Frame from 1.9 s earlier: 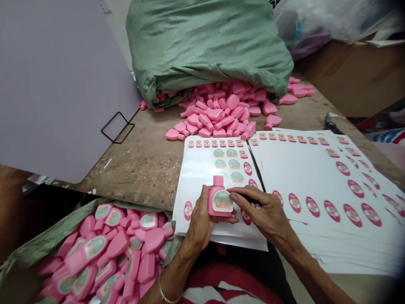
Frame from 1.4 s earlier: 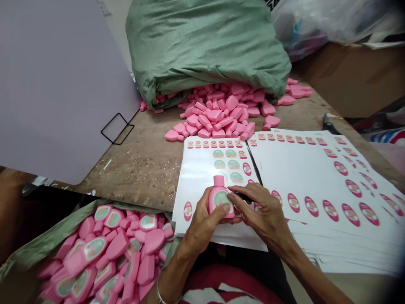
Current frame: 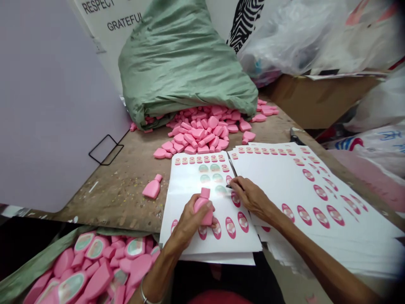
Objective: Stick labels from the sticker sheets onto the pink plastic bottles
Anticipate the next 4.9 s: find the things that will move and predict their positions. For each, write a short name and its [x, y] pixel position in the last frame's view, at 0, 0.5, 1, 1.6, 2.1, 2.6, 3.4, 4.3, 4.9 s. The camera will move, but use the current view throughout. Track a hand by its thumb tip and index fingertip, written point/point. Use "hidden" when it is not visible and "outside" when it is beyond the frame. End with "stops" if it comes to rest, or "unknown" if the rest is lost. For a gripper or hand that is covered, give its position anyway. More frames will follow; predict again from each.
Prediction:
pink plastic bottle: [204, 208] [211, 195] [210, 195] [210, 196] [206, 198] [210, 204] [139, 212] stops
pink plastic bottle: hidden hidden hidden hidden hidden hidden [209, 172] [191, 199] [189, 193]
black tweezers: [233, 187] [234, 189] [235, 187] [237, 192] [231, 197] [224, 183] [226, 170] [217, 194] [221, 192]
green oval label: [220, 190] [220, 190] [221, 190] [215, 194] [209, 198] [212, 206] hidden hidden hidden
left hand: [213, 202]/[213, 202] [218, 189]/[217, 190] [216, 188]/[216, 191] [196, 184]/[214, 190] [192, 184]/[213, 189] [220, 208]/[218, 198] [198, 196]/[198, 175] [196, 193]/[198, 192] [190, 185]/[195, 187]
right hand: [233, 185]/[230, 187] [229, 188]/[230, 190] [229, 187]/[230, 188] [224, 189]/[223, 186] [217, 195]/[215, 191] [211, 189]/[215, 174] [226, 174]/[225, 174] [214, 192]/[216, 195] [213, 190]/[219, 191]

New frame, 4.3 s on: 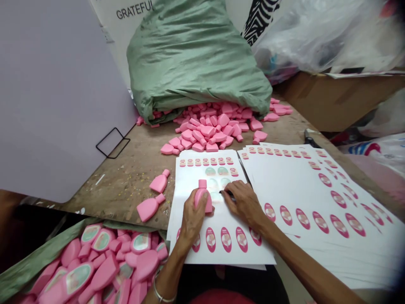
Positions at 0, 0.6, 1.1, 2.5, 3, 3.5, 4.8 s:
pink plastic bottle: [203, 198] [201, 191] [206, 194] [147, 191] [141, 197] stops
pink plastic bottle: hidden hidden hidden hidden [210, 192] [218, 182] [218, 183]
black tweezers: [228, 193] [234, 193] [228, 194] hidden [238, 168] [238, 174] [243, 186]
green oval label: [215, 196] [215, 194] [207, 196] hidden hidden hidden hidden
left hand: [208, 192]/[208, 191] [202, 183]/[205, 185] [189, 183]/[210, 184] [159, 183]/[148, 173] [215, 180]/[217, 180] [226, 177]/[221, 175] [205, 172]/[220, 173]
right hand: [225, 191]/[227, 195] [225, 190]/[231, 191] [216, 194]/[213, 189] [220, 137]/[219, 133] [229, 173]/[227, 175] [235, 174]/[235, 175] [229, 181]/[224, 181]

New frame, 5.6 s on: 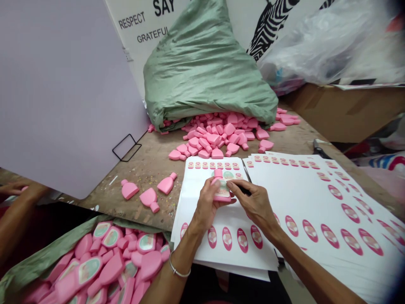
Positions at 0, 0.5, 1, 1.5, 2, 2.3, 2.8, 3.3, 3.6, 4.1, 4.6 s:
pink plastic bottle: [221, 187] [212, 202] [175, 180] stops
pink plastic bottle: hidden hidden [218, 154] [208, 187] stops
black tweezers: [243, 190] [234, 175] [224, 152] [230, 179] [227, 182] [227, 180] [230, 179] [230, 178] [228, 181] [230, 186] [228, 186]
green oval label: [223, 187] [213, 201] hidden hidden hidden hidden hidden hidden hidden hidden hidden
green oval label: [217, 182] [217, 182] [217, 182] [217, 182] [217, 182] [217, 182] [217, 182] [219, 182] [217, 183] [211, 187] [209, 189]
left hand: [220, 182]/[223, 178] [218, 203]/[215, 187] [185, 179]/[180, 170] [210, 179]/[209, 183] [214, 182]/[213, 183] [213, 182]/[212, 182] [213, 182]/[212, 182] [212, 182]/[211, 182] [212, 181]/[211, 182] [200, 177]/[215, 182] [199, 177]/[216, 183]
right hand: [229, 185]/[227, 183] [222, 179]/[226, 168] [212, 160]/[222, 156] [229, 177]/[229, 178] [223, 181]/[225, 183] [226, 179]/[227, 181] [224, 180]/[227, 180] [224, 178]/[227, 179] [219, 181]/[226, 181] [216, 184]/[214, 183] [215, 185]/[213, 183]

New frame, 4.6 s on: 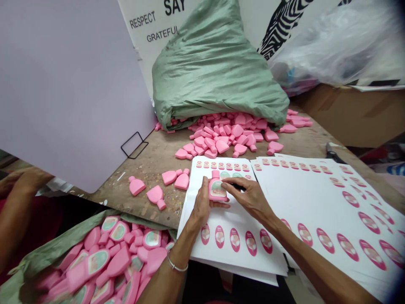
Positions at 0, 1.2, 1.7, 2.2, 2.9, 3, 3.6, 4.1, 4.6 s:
pink plastic bottle: [218, 187] [174, 189] [173, 194] stops
pink plastic bottle: hidden [239, 147] [229, 189] [235, 179] [233, 179] [235, 179] [235, 180] [233, 180] [238, 185]
black tweezers: [238, 187] [243, 150] [250, 167] [249, 172] [267, 170] [263, 176] [264, 182] [260, 182] [249, 172]
green oval label: [237, 176] [237, 176] [237, 176] [240, 173] [245, 168] [240, 174] [236, 180] [234, 181] [234, 185]
left hand: [207, 176]/[224, 183] [182, 185]/[174, 172] [231, 177]/[234, 183] [243, 171]/[238, 173] [231, 165]/[237, 172] [227, 165]/[240, 172] [223, 165]/[240, 173] [225, 166]/[241, 174] [250, 195]/[245, 181]
right hand: [224, 185]/[221, 183] [240, 151]/[243, 151] [251, 166]/[249, 170] [247, 172]/[248, 175] [253, 166]/[253, 167] [249, 171]/[246, 169] [246, 177]/[240, 175] [244, 178]/[238, 177] [235, 179]/[238, 162]

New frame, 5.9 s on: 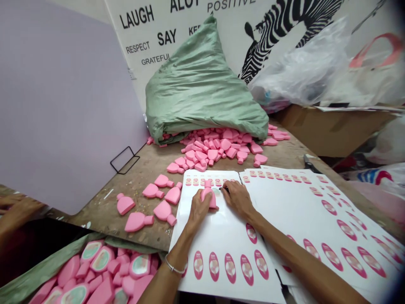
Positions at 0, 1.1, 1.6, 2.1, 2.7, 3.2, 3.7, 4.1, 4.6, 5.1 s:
pink plastic bottle: [209, 197] [206, 195] [213, 198] [211, 196] [201, 209] [138, 195] [141, 198] stops
pink plastic bottle: hidden hidden hidden hidden hidden hidden [200, 205] [194, 214] stops
black tweezers: [225, 188] [233, 184] [235, 197] [232, 198] [226, 176] [217, 160] [243, 188] [267, 214] [296, 217] [368, 217]
white sticker sheet: [220, 219] [220, 219] [220, 219] [220, 219] [220, 219] [220, 219] [220, 219] [227, 218] [239, 212] [297, 213]
green oval label: [216, 192] [218, 183] [215, 199] [211, 198] [200, 209] hidden hidden hidden hidden hidden
left hand: [214, 190]/[210, 194] [209, 188]/[208, 191] [200, 187]/[220, 195] [199, 186]/[218, 194] [206, 209]/[208, 204] [155, 194]/[147, 183] [205, 199]/[206, 202] [198, 207]/[200, 212] stops
right hand: [224, 189]/[224, 190] [223, 181]/[229, 186] [220, 195]/[218, 193] [217, 196]/[216, 194] [213, 181]/[218, 171] [214, 162]/[219, 163] [231, 195]/[230, 190] [252, 220]/[270, 211] [284, 212]/[290, 225] [339, 212]/[357, 214]

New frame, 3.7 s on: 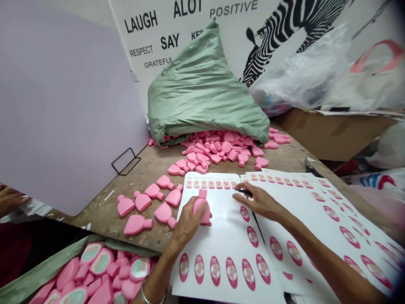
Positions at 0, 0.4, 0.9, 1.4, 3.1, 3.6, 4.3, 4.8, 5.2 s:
pink plastic bottle: [202, 209] [196, 218] [195, 221] [196, 221] hidden [231, 242] [179, 218] [152, 208] [152, 208]
pink plastic bottle: hidden hidden hidden hidden hidden hidden hidden [201, 188] [204, 228]
black tweezers: [246, 192] [269, 219] [299, 222] [373, 224] [257, 244] [256, 242] [226, 175] [215, 183] [235, 223]
white sticker sheet: [220, 221] [229, 222] [241, 216] [300, 218] [290, 214] stops
green oval label: hidden hidden hidden [243, 239] [232, 244] [233, 244] hidden hidden hidden
left hand: [207, 202]/[208, 206] [200, 210]/[201, 216] stops
right hand: [234, 198]/[232, 194] [254, 225]/[273, 216] [287, 217]/[293, 231] [343, 217]/[362, 220] [241, 240]/[236, 235] [242, 240]/[237, 233] [217, 176]/[223, 172] [212, 189]/[214, 188] [231, 220]/[232, 223]

